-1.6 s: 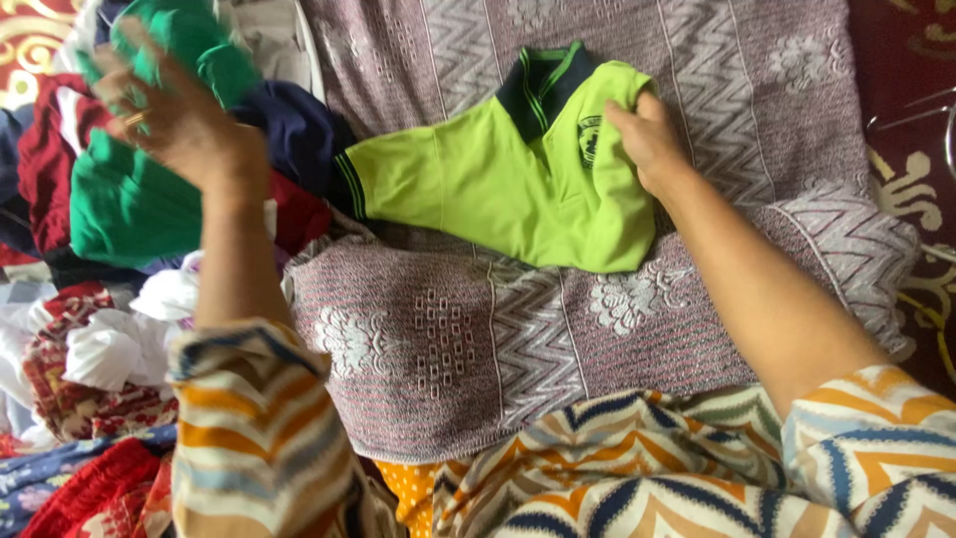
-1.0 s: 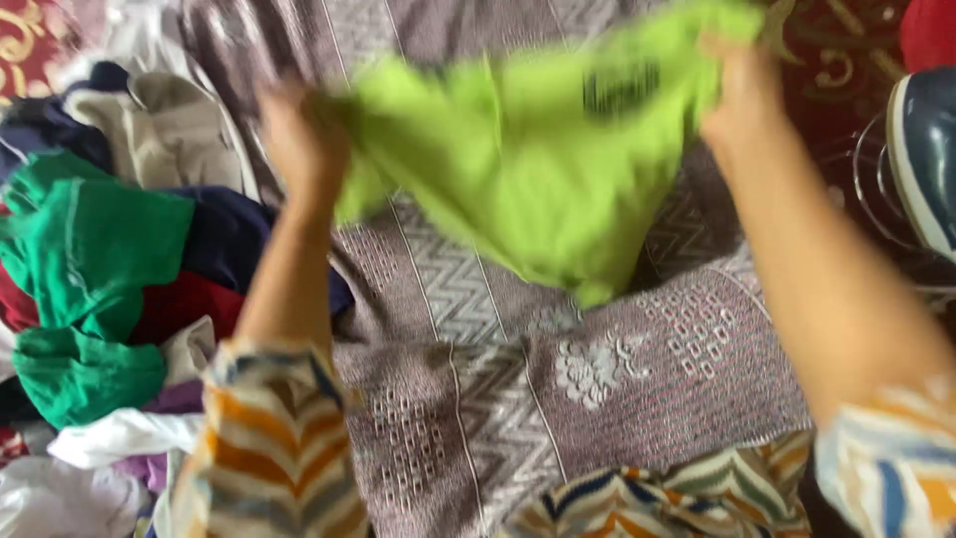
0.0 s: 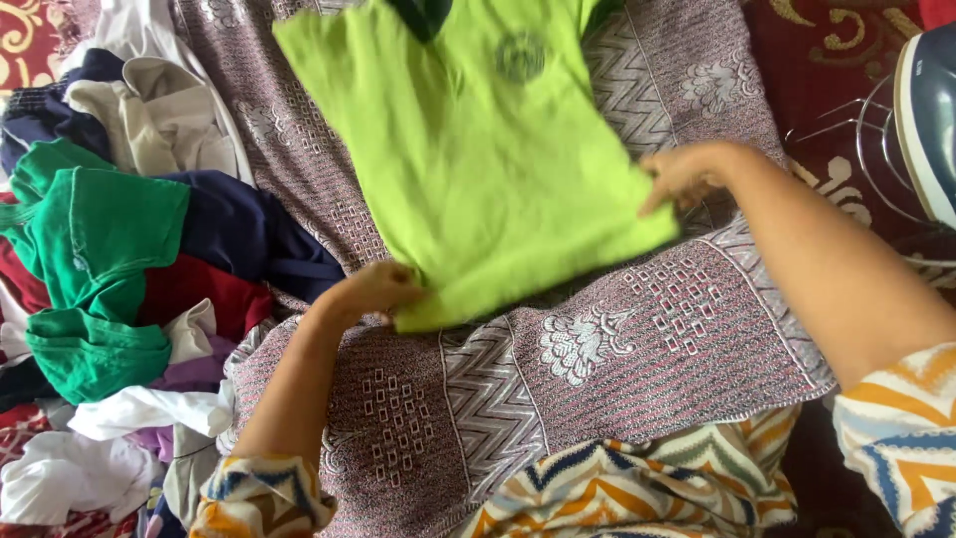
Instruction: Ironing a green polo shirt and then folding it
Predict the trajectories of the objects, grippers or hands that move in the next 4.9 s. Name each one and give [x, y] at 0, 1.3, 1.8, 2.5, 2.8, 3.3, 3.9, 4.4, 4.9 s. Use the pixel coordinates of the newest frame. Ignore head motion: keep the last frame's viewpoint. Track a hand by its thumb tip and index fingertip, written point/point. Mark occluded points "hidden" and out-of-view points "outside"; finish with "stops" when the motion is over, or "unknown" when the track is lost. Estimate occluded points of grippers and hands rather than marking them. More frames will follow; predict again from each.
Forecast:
lime green polo shirt: [493, 149] [497, 149] [483, 136] [482, 139] [486, 139] [484, 131] [491, 122] [505, 177] [509, 191]
left hand: [416, 278]/[411, 285] [367, 172]/[357, 180] [405, 277]/[374, 253] [382, 271]/[386, 260] [395, 280]/[385, 244] [370, 252]/[381, 256] [372, 270]/[372, 263] [410, 324]/[410, 317] [455, 61]/[456, 58]
right hand: [638, 207]/[637, 181] [653, 59]/[668, 63] [622, 219]/[642, 218] [621, 234]/[605, 144] [622, 244]/[574, 154] [621, 241]/[581, 179] [682, 180]/[674, 121] [707, 236]/[686, 223] [473, 74]/[495, 62]

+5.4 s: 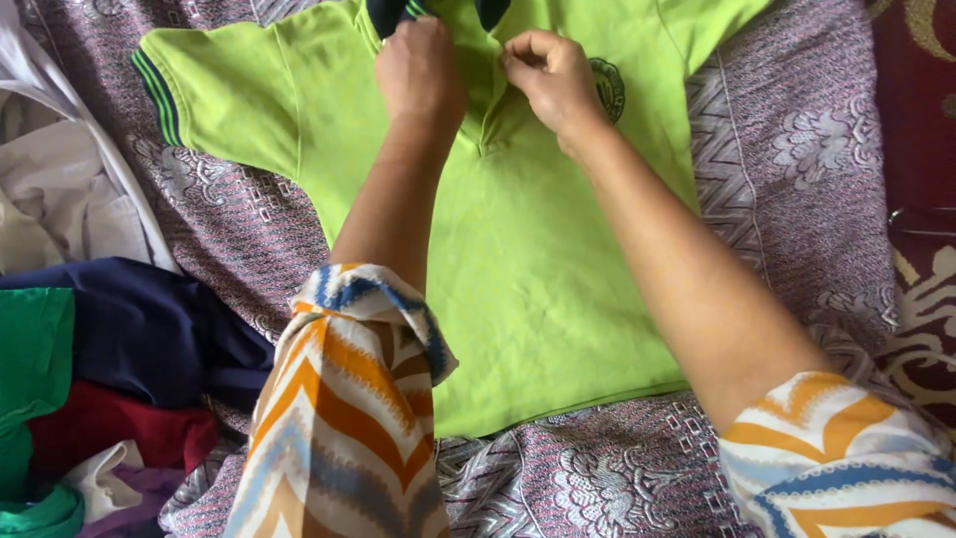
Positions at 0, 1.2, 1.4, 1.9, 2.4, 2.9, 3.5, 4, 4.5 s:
lime green polo shirt: [508, 217] [503, 212] [525, 231] stops
white and dark blue iron: outside outside outside outside outside [498, 351] [563, 345] [401, 230] [344, 227]
left hand: [438, 72]/[437, 56] [451, 62]/[453, 57] [469, 70]/[447, 54] [600, 195]/[602, 145] [596, 298]/[601, 272] [426, 286]/[417, 286] [437, 326]/[429, 306] [408, 243]/[385, 230] [428, 277]/[423, 272]
right hand: [499, 58]/[497, 58] [483, 55]/[477, 49] [472, 134]/[485, 66] [764, 164]/[793, 94] outside [471, 254]/[503, 207] [554, 242]/[596, 217] [386, 79]/[437, 75] [346, 84]/[382, 65]

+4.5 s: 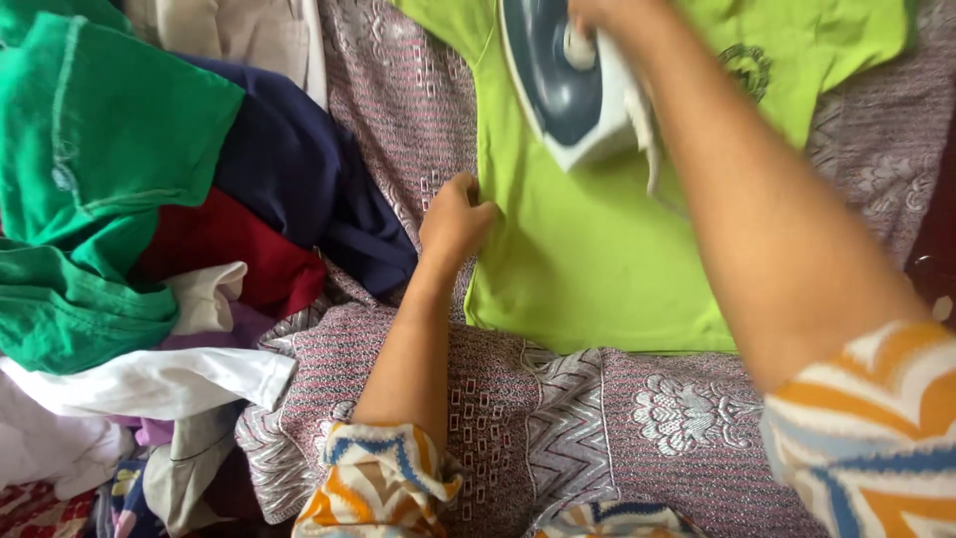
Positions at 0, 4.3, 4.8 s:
white and dark blue iron: [571, 67] hidden [550, 43]
left hand: [485, 205]/[476, 201] outside outside

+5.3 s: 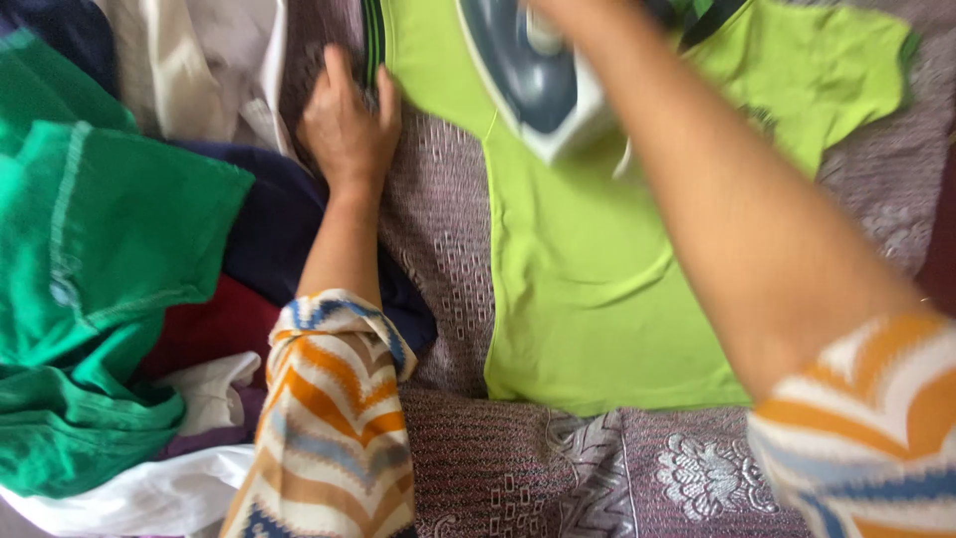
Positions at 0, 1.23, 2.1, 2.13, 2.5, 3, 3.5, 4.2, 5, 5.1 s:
white and dark blue iron: [541, 52] [544, 163] [548, 122] [547, 136] [564, 254] [521, 272] [484, 311] [507, 218] [654, 142] [653, 140]
left hand: [377, 69]/[343, 65] [467, 181]/[435, 176] [616, 399]/[615, 390] [617, 403]/[617, 395] [479, 306]/[431, 275] [445, 356]/[422, 330] [421, 322]/[396, 309] [452, 312]/[409, 278] [447, 315]/[401, 287] [449, 311]/[402, 286]
right hand: [504, 8]/outside [518, 109]/[551, 73] [508, 47]/[526, 44] [508, 47]/[526, 44] [529, 209]/[553, 164] [465, 246]/[476, 195] [448, 299]/[458, 244] [472, 170]/[504, 138] [662, 58]/[695, 48] [659, 56]/[689, 49]

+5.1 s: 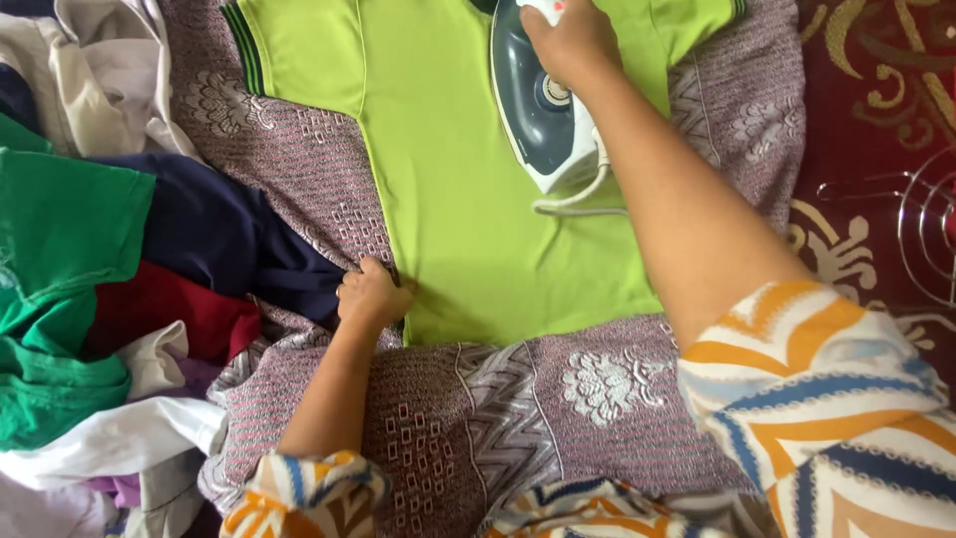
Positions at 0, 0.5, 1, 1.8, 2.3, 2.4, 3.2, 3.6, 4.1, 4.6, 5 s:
lime green polo shirt: [500, 157] [500, 157] [500, 157] [500, 157] [500, 157] [500, 157] [500, 157] [500, 157] [500, 157] [500, 157] [494, 182]
white and dark blue iron: [548, 90] [558, 137] [558, 84] [564, 157] [657, 143] [653, 129] [614, 35] [591, 38] [577, 141] [644, 139] [644, 139]
left hand: [412, 284]/[368, 269] [467, 252]/[429, 216] [482, 271]/[437, 222] [482, 271]/[436, 217] [510, 77]/[496, 64] [524, 12]/outside outside outside [456, 135]/[448, 129] [456, 61]/[454, 59] [472, 64]/[470, 58]
right hand: [525, 13]/[558, 5] [538, 67]/[573, 49] [524, 3]/[552, 11] [544, 103]/[576, 77] [665, 72]/[679, 60] [657, 53]/[671, 39] outside outside [568, 79]/[588, 53] [510, 65]/[527, 44] [503, 69]/[503, 66]

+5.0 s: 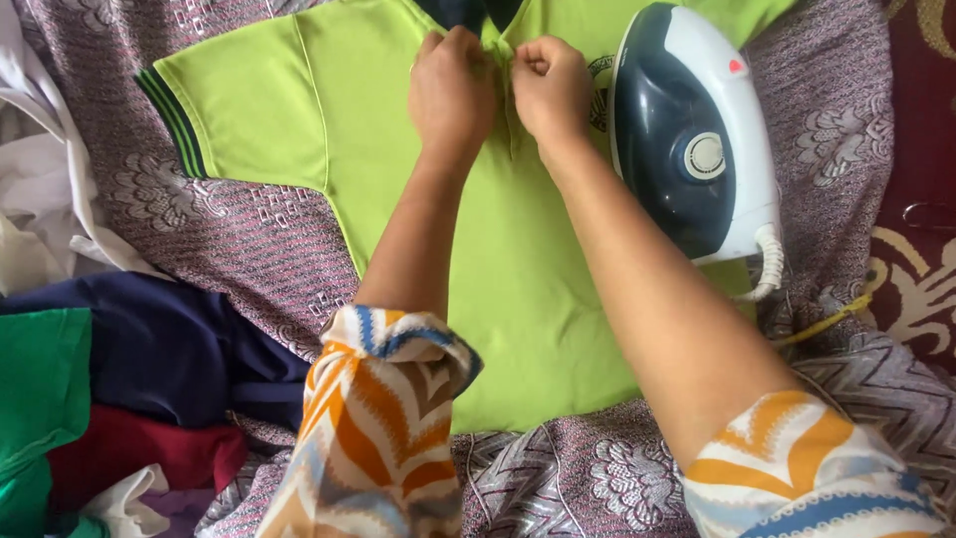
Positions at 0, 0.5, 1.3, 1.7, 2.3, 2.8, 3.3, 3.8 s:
lime green polo shirt: [515, 217] [508, 217] [509, 215] [510, 212] [510, 204] [515, 185] [525, 181] [526, 172]
left hand: [478, 61]/[474, 54] [473, 57]/[468, 57] [474, 48]/[479, 53] [477, 49]/[463, 38] [475, 55]/[444, 23] [482, 92]/[451, 64] [492, 75]/[461, 43] outside
right hand: [514, 58]/[514, 54] [505, 61]/[494, 60] [500, 59]/[492, 55] [497, 48]/[492, 52] [503, 63]/[502, 45] outside outside outside

